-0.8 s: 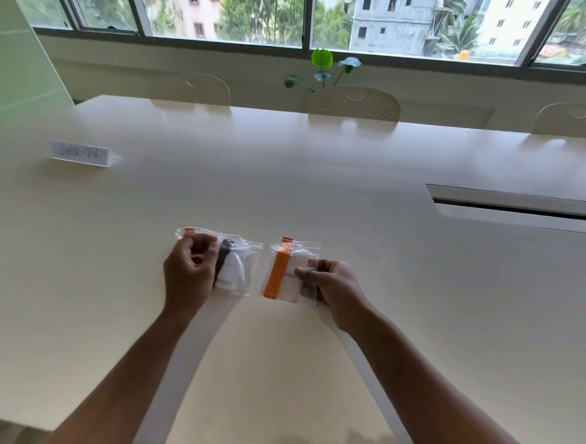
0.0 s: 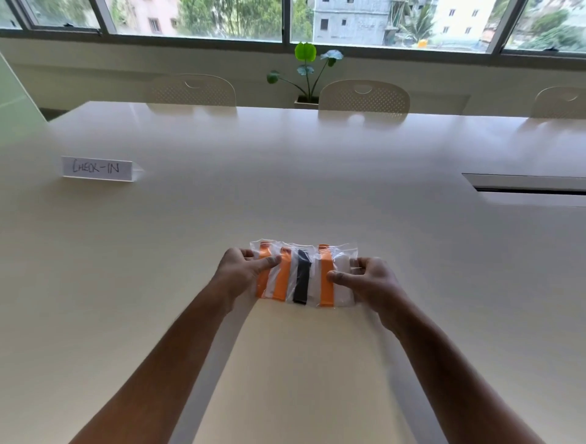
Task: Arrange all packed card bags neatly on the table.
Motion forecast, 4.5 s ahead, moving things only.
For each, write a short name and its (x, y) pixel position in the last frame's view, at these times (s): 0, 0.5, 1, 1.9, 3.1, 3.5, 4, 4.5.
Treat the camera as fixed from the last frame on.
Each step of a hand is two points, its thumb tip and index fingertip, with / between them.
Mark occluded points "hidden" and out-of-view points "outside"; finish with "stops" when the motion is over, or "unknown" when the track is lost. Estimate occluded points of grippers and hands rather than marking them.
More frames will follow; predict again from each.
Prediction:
bunch of clear card bags with orange and black lanyards: (284, 272) (287, 264) (288, 263) (214, 260) (53, 218) (43, 205) (27, 198) (33, 200)
clear card bag with orange lanyard: (334, 276) (337, 275) (345, 269) (269, 259) (94, 218) (71, 206) (72, 199) (92, 206)
left hand: (281, 256)/(264, 257) (290, 267)/(268, 231) (292, 271)/(298, 246) (213, 263)/(225, 250) (35, 213)/(48, 217) (26, 200)/(29, 208) (17, 214)/(34, 189) (23, 218)/(33, 190)
right hand: (327, 275)/(336, 271) (333, 283)/(334, 274) (346, 272)/(341, 259) (255, 260)/(249, 250) (73, 220)/(90, 212) (54, 203)/(70, 199) (58, 197)/(71, 195) (78, 203)/(115, 187)

